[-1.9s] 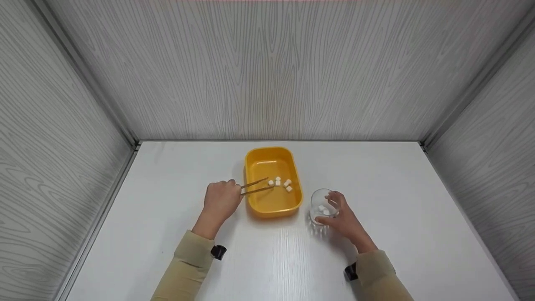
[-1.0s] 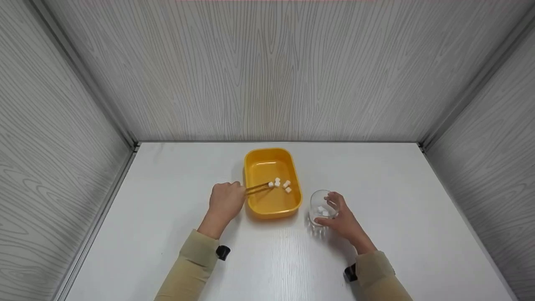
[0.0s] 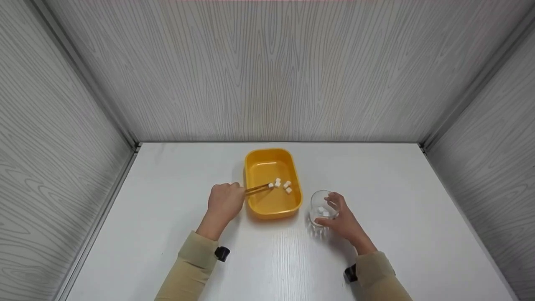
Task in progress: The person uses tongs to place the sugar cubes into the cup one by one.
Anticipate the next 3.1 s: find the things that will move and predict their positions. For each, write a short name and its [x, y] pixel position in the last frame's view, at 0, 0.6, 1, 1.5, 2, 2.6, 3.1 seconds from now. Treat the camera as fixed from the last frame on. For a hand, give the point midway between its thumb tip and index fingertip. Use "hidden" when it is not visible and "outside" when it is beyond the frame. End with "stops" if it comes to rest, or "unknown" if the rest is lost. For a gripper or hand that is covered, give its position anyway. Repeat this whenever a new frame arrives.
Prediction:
metal tongs: [256, 189] [253, 189] [256, 187] [268, 189] [284, 194] [294, 200] [288, 196]
white sugar cube: [271, 185] [272, 181] [280, 177] [295, 176] [313, 183] [324, 191] hidden
left hand: [235, 191] [234, 193] [237, 193] [246, 195] [260, 199] [270, 203] [266, 201]

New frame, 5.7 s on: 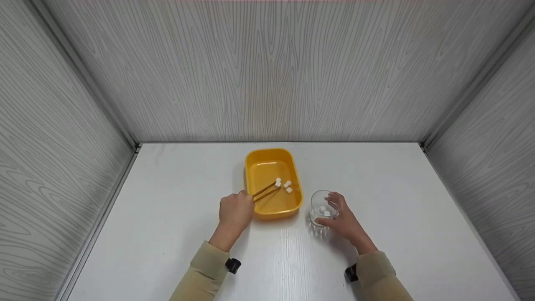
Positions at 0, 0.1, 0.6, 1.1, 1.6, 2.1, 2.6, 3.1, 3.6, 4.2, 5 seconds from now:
metal tongs: [263, 192] [263, 192] [263, 192] [262, 192] [262, 192] [263, 192] [272, 193] [288, 200] [298, 206] [284, 201] [268, 198]
white sugar cube: [278, 184] [278, 184] [278, 184] [277, 184] [278, 182] [282, 180] [294, 178] [312, 185] [324, 195] hidden hidden
left hand: [243, 199] [243, 199] [243, 199] [242, 199] [241, 200] [244, 200] [252, 201] [265, 205] [274, 213] [264, 208] [250, 206]

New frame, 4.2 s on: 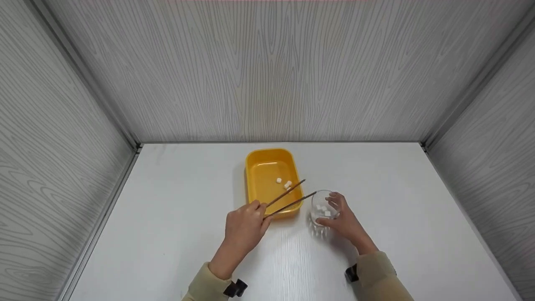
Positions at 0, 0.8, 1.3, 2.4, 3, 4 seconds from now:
metal tongs: [285, 201] [268, 198] stops
left hand: [265, 208] [251, 206] [248, 205] stops

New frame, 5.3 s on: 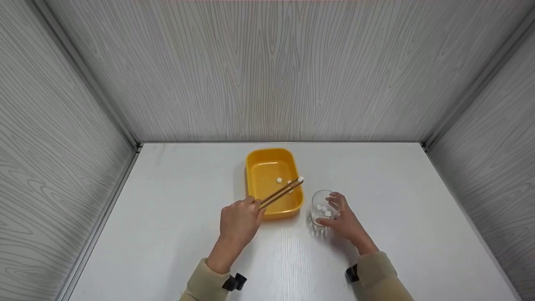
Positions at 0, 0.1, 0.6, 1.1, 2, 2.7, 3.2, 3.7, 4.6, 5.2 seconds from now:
metal tongs: [278, 194] [283, 196] [299, 203] [304, 207] [278, 195] [268, 197] stops
white sugar cube: [301, 179] [306, 180] [325, 190] hidden hidden hidden hidden hidden hidden hidden
left hand: [259, 202] [262, 203] [275, 211] [281, 214] [258, 204] [250, 205] stops

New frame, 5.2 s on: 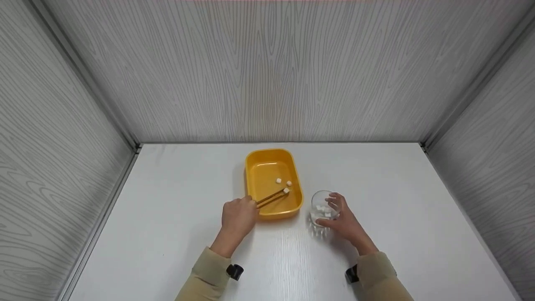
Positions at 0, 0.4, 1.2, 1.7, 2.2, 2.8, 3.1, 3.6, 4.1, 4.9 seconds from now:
metal tongs: [270, 199] [268, 199] [268, 196] [280, 198] [299, 206] [289, 202] [278, 200] [269, 198] [261, 194] [262, 190]
white sugar cube: [286, 191] [285, 189] [288, 184] [306, 183] [326, 194] hidden hidden hidden hidden hidden
left hand: [251, 205] [247, 206] [249, 204] [260, 205] [274, 213] [267, 208] [259, 206] [251, 206] [244, 200] [244, 196]

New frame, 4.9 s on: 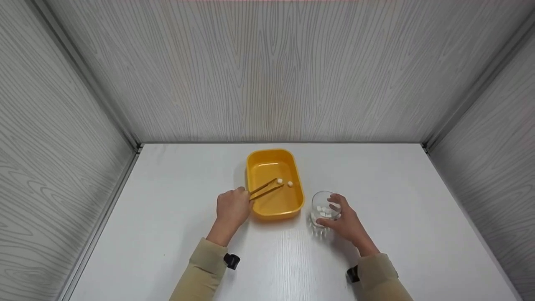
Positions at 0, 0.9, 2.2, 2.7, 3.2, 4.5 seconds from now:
metal tongs: [263, 190] [265, 189] [260, 193] [265, 191] [278, 192] [283, 196]
white sugar cube: [280, 181] [280, 181] [279, 180] [286, 177] [304, 176] hidden
left hand: [245, 196] [246, 195] [243, 200] [246, 200] [258, 200] [263, 204]

